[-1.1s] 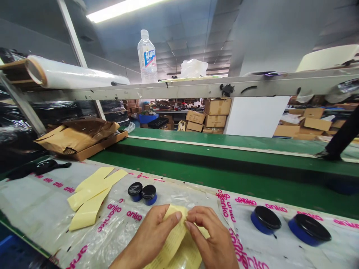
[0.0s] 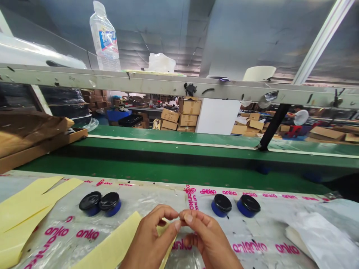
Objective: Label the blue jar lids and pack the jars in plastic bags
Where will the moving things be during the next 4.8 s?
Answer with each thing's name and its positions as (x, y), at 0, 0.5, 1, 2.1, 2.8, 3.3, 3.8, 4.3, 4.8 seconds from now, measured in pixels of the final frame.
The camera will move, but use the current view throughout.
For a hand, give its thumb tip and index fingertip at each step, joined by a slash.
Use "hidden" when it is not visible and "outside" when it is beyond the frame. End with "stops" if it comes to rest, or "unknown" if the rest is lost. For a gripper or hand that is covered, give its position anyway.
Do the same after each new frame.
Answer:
left hand: (180, 221)/(182, 223) (184, 225)/(181, 234) (200, 226)/(199, 232) (226, 215)/(221, 182) (225, 214)/(225, 183) (225, 216)/(222, 183) (225, 217)/(226, 183) (224, 217)/(227, 185) (225, 214)/(223, 183)
right hand: (186, 214)/(181, 218) (184, 226)/(185, 229) (203, 225)/(204, 229) (232, 200)/(226, 199) (231, 202)/(230, 210) (232, 205)/(232, 212) (233, 206)/(231, 214) (232, 206)/(229, 210) (228, 203)/(229, 201)

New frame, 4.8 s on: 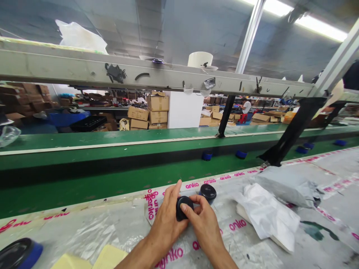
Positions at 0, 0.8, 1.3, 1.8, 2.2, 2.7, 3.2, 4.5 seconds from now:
blue jar with black lid: (21, 254) (21, 254) (21, 254) (36, 260) (48, 256) (60, 254) stops
left hand: (184, 216)/(180, 182) (177, 223)/(182, 211) (92, 239)/(100, 207) outside/(36, 247) outside/(46, 238) outside/(50, 249) outside/(48, 232) outside/(54, 234)
right hand: (186, 203)/(188, 199) (184, 204)/(183, 210) unknown

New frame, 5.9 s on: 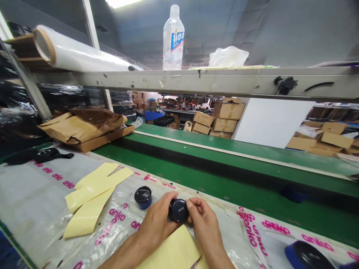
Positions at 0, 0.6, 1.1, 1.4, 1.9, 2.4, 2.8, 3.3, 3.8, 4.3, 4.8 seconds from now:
yellow label sheet: (173, 252) (173, 252) (182, 259) outside (175, 265) outside outside outside stops
left hand: (178, 218)/(178, 196) (173, 215)/(176, 185) (173, 249)/(178, 227) (178, 244)/(180, 226) (179, 234)/(176, 219) (186, 241)/(180, 222) (193, 240)/(187, 223) (193, 245)/(191, 231) (191, 245)/(189, 229) (190, 245)/(191, 234) (189, 247)/(191, 236)
right hand: (185, 203)/(187, 203) (209, 194)/(202, 199) (201, 239)/(194, 233) (192, 250)/(187, 241) (192, 250)/(189, 229) (191, 246)/(186, 231) (195, 245)/(188, 236) (197, 246)/(192, 248) (195, 245)/(192, 246) (195, 246)/(193, 252) (195, 247)/(193, 254)

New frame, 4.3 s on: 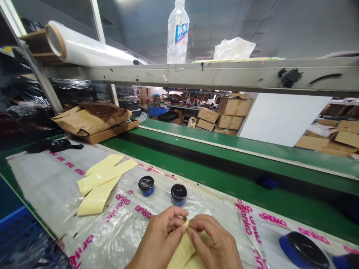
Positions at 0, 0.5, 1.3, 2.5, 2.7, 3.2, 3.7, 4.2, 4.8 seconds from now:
yellow label sheet: (182, 248) (183, 249) (182, 248) (181, 251) (180, 251) (178, 249) (155, 248) (145, 243) (145, 243)
left hand: (187, 227)/(189, 218) (186, 228)/(189, 220) (185, 225)/(186, 217) (184, 223)/(186, 217) (185, 223)/(187, 218) (182, 219)/(186, 215) (185, 228)/(188, 223) (183, 232)/(185, 242) (145, 194)/(144, 168)
right hand: (192, 228)/(190, 233) (192, 228)/(189, 235) (190, 228)/(188, 232) (192, 231)/(189, 237) (192, 232)/(189, 238) (191, 226)/(190, 237) (193, 223)/(194, 234) (193, 226)/(195, 237) (187, 216)/(189, 228)

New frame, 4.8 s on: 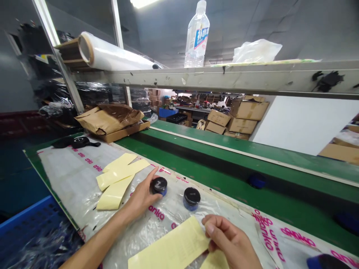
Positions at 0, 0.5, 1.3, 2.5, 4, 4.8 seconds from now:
blue jar with black lid: (158, 187) (159, 197) (164, 202) (165, 204) (162, 209) (164, 211)
left hand: (159, 193)/(158, 167) (162, 197)/(153, 175) (166, 200)/(158, 179) (165, 204)/(160, 187) (166, 206)/(155, 185) (170, 209)/(157, 187)
right hand: (205, 220)/(207, 232) (169, 202)/(169, 212) (171, 202)/(169, 211) (168, 203)/(168, 211) (168, 205)/(167, 203) (163, 210)/(166, 203)

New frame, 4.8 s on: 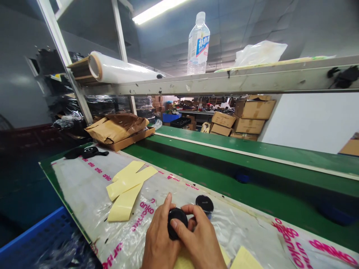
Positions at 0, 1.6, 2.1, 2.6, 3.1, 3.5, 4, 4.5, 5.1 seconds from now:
blue jar with black lid: (177, 223) (170, 211) stops
blue jar with black lid: (242, 178) (242, 178) (239, 169) (270, 203) (283, 241) (273, 243) (287, 253) (285, 255) (289, 259)
left hand: (183, 221)/(168, 197) outside/(253, 248) (241, 174)/(250, 165) (272, 215)/(270, 190) (303, 265)/(269, 209) (286, 261)/(272, 225) (275, 264)/(277, 229) (274, 263)/(260, 211) (263, 267)/(271, 216)

